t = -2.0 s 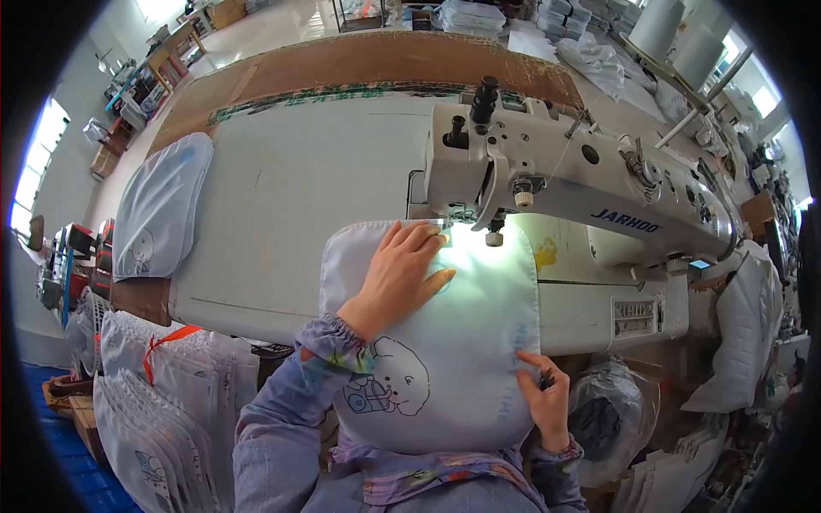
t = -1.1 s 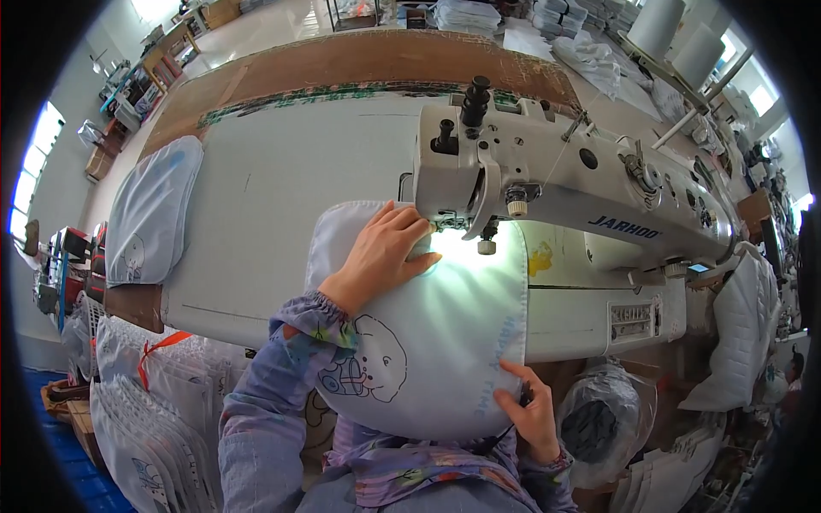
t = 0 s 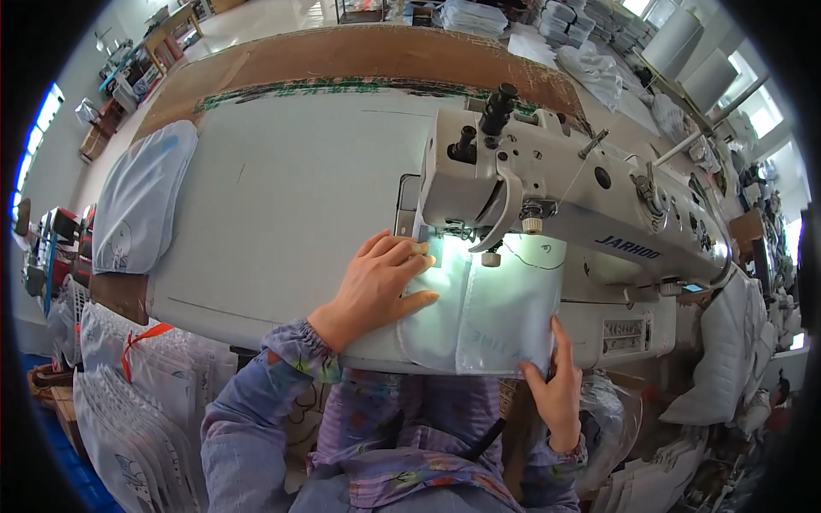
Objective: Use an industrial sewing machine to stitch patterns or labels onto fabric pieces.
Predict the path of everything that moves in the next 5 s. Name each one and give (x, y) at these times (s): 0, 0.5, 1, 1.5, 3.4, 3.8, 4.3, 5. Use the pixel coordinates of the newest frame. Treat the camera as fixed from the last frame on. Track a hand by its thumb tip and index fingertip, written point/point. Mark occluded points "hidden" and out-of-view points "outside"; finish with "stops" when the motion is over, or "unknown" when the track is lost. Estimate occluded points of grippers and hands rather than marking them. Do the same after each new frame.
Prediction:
white fabric piece with puppy print: (485, 285) (481, 266) (432, 184) (409, 153) (405, 149) (408, 138) (82, 204) (118, 455)
small dark thread snips: (552, 369) (534, 336) (513, 300) (490, 263) (488, 276) (494, 272) (508, 257) (506, 256)
left hand: (431, 296)/(429, 263) (435, 265)/(427, 237) (429, 265)/(424, 245) (442, 266)/(439, 259) (354, 187)/(340, 187) (361, 180)/(347, 158) (56, 330)/(31, 307) outside
right hand: (529, 365)/(554, 318) (538, 335)/(548, 295) (548, 241)/(549, 238) (480, 271)/(494, 252) (468, 272)/(489, 269) (476, 265)/(494, 265) (505, 251)/(512, 241) (500, 251)/(504, 241)

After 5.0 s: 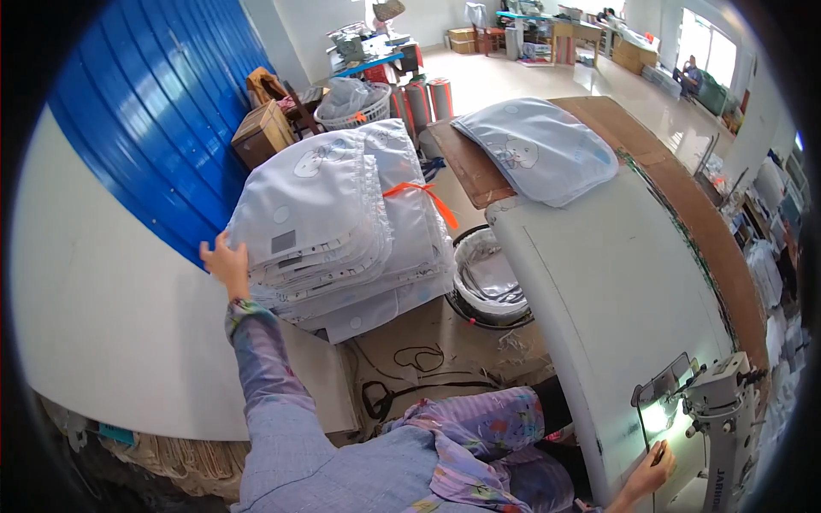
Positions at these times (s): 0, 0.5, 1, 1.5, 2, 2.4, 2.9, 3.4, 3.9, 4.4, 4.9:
white fabric piece with puppy and GOOD LUCK print: (539, 147) (550, 151) (605, 204) (603, 332) (606, 326) (605, 336) stops
small dark thread snips: (658, 455) (628, 498) (605, 465) (614, 441) hidden hidden hidden hidden hidden outside hidden
left hand: (242, 241)/(233, 223) (542, 198)/(552, 182) (602, 273)/(613, 269) (631, 406)/(648, 399) (630, 388)/(647, 385) (629, 386)/(646, 382) (630, 386)/(647, 383) (630, 388)/(647, 384) (630, 389)/(646, 384) stops
right hand: (661, 449)/(666, 448) (635, 488)/(641, 485) (611, 454)/(623, 440) (613, 433)/(630, 419) outside outside outside outside outside outside outside

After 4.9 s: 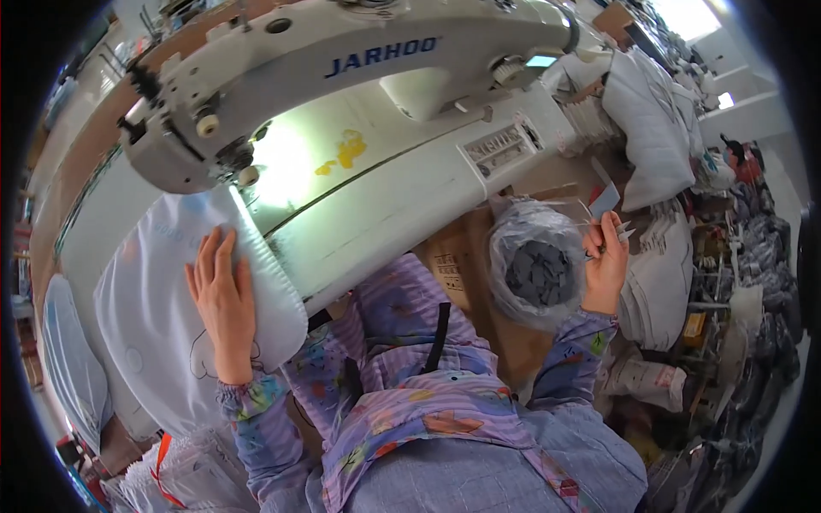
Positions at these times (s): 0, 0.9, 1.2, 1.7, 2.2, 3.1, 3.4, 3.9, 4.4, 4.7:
white fabric piece with puppy and GOOD LUCK print: (190, 305) (190, 305) (190, 305) (190, 305) (190, 305) (195, 303) (196, 303) (194, 301) (195, 296) (194, 282)
small gray label: (604, 200) (570, 236) (459, 259) (401, 270) (403, 251) (248, 239) (253, 238) (253, 241) (249, 228) (255, 209)
small dark thread snips: (620, 231) (582, 253) (487, 271) (437, 257) (437, 238) (340, 305) (342, 308) (339, 301) (327, 282) (324, 266)
left hand: (238, 260)/(230, 235) (493, 288)/(498, 295) (447, 252)/(466, 246) (271, 491)/(244, 481) (214, 461)/(210, 457) (255, 258)/(249, 241) (256, 260)/(252, 241) (256, 258)/(252, 241) (252, 243)/(247, 235) (256, 226)/(249, 217)
right hand: (607, 216)/(604, 213) (575, 240)/(569, 237) (459, 267)/(457, 262) (407, 270)/(409, 267) (407, 240)/(407, 235) (322, 311)/(303, 285) (320, 316)/(302, 286) (315, 309)/(300, 282) (308, 287)/(290, 263) (310, 261)/(291, 243)

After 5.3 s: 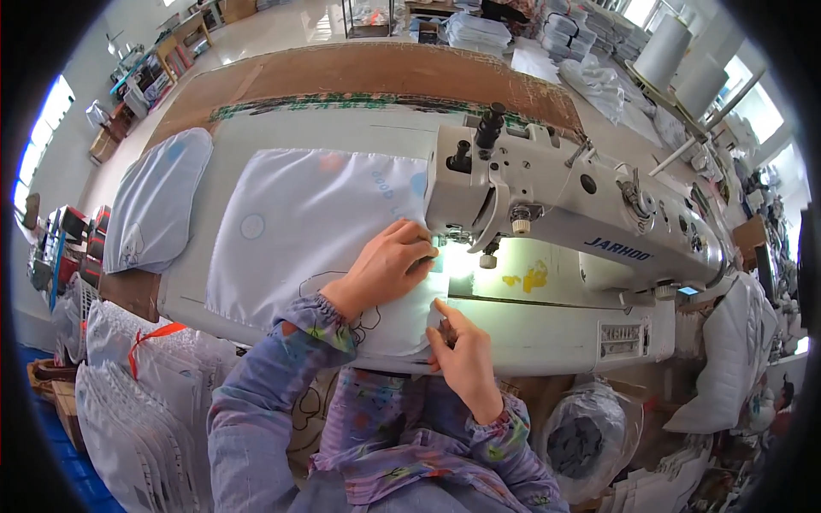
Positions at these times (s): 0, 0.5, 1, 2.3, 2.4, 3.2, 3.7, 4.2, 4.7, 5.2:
white fabric piece with puppy and GOOD LUCK print: (330, 244) (330, 239) (334, 230) (414, 332) (415, 327) (473, 318) (492, 292) (489, 275) (434, 183) (422, 170)
small gray label: (436, 253) (435, 247) hidden hidden hidden (426, 237) (432, 246) (429, 244) (426, 242) (423, 240)
small dark thread snips: (448, 332) (451, 321) (440, 364) (516, 415) (517, 415) (563, 389) (588, 372) (582, 356) (526, 316) (461, 271)
left hand: (427, 264)/(431, 256) (422, 260)/(432, 253) (387, 145)/(385, 135) (436, 278)/(432, 249) (434, 275)/(430, 247) (432, 284)/(432, 255) (434, 292)/(434, 261) (437, 268)/(432, 241) (432, 267)/(431, 245) (433, 273)/(429, 263)
right hand: (430, 331)/(435, 303) (434, 319)/(438, 292) (419, 360)/(419, 327) (489, 413)/(489, 398) (490, 415)/(490, 400) (556, 264)/(565, 250) (566, 373)/(586, 331) (559, 354)/(582, 313) (560, 246)/(568, 244) (463, 284)/(463, 258)

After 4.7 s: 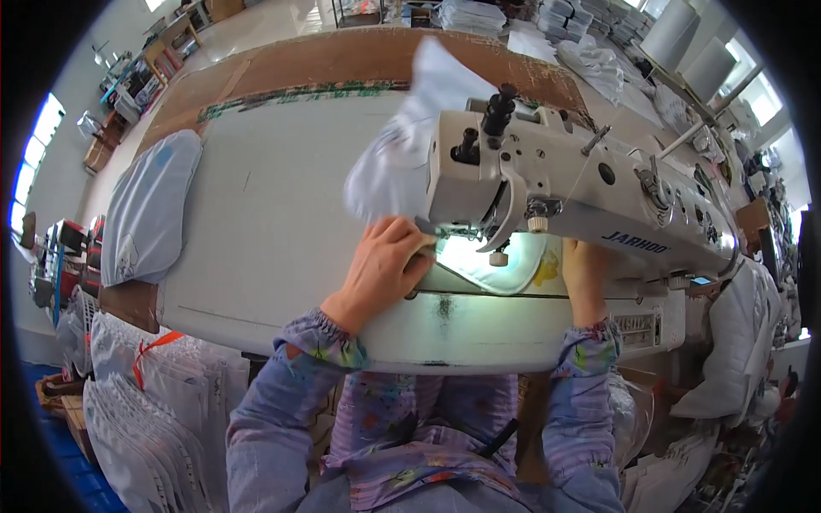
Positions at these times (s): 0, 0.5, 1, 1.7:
white fabric piece with puppy and GOOD LUCK print: (430, 173) (416, 161) (425, 162) (411, 165)
small dark thread snips: (531, 310) (462, 265) (485, 272) (515, 249)
left hand: (431, 263)/(429, 240) (433, 269)/(428, 259) (366, 199)/(349, 198) (361, 212)/(339, 208)
right hand: (564, 235)/(572, 232) (464, 279)/(463, 252) (472, 277)/(478, 260) (507, 247)/(512, 236)

